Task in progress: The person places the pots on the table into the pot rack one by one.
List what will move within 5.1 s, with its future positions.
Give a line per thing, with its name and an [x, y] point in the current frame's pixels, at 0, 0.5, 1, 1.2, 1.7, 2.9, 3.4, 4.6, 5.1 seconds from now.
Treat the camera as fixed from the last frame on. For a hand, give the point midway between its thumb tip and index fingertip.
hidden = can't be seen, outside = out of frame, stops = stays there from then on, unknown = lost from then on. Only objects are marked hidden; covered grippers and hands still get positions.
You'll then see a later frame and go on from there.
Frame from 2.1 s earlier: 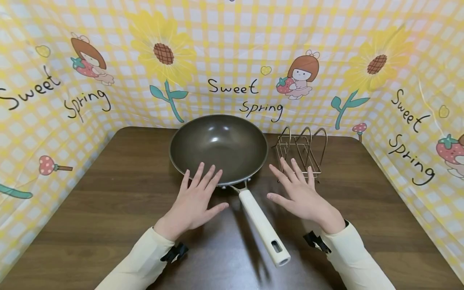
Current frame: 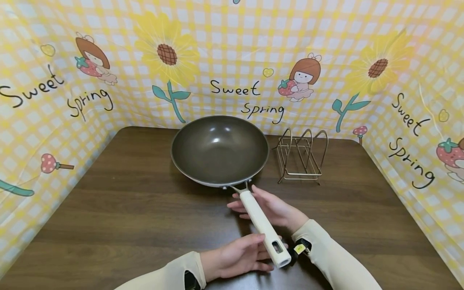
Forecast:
white wok with dark interior: [220, 154] [220, 154] [220, 153] [221, 154] [221, 154] [229, 128] [238, 114] [261, 87] [266, 90]
left hand: [266, 236] [277, 229] [269, 233] [265, 233] [264, 239] [272, 247] [273, 243] [277, 247] [280, 244]
right hand: [234, 191] [231, 191] [229, 195] [229, 196] [232, 199] [239, 195] [244, 189] [250, 189] [254, 183]

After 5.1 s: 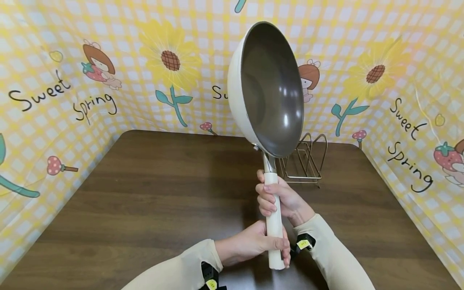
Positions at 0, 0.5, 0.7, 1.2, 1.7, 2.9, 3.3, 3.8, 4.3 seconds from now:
white wok with dark interior: [266, 94] [285, 85] [280, 83] [279, 86] [326, 82] [335, 88] [342, 85] [342, 93] [338, 99]
left hand: [279, 245] [281, 247] [287, 245] [290, 244] [296, 250] [315, 253] [320, 255] [322, 253] [319, 251]
right hand: [254, 185] [265, 183] [269, 183] [273, 185] [289, 186] [296, 187] stops

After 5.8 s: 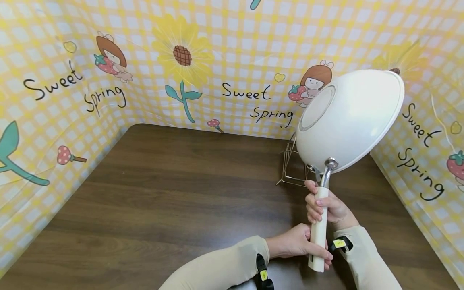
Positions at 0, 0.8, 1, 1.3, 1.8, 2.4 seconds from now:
white wok with dark interior: [348, 122] [343, 128] [342, 129] [343, 131] stops
right hand: [306, 197] [301, 200] [301, 201] [300, 203] stops

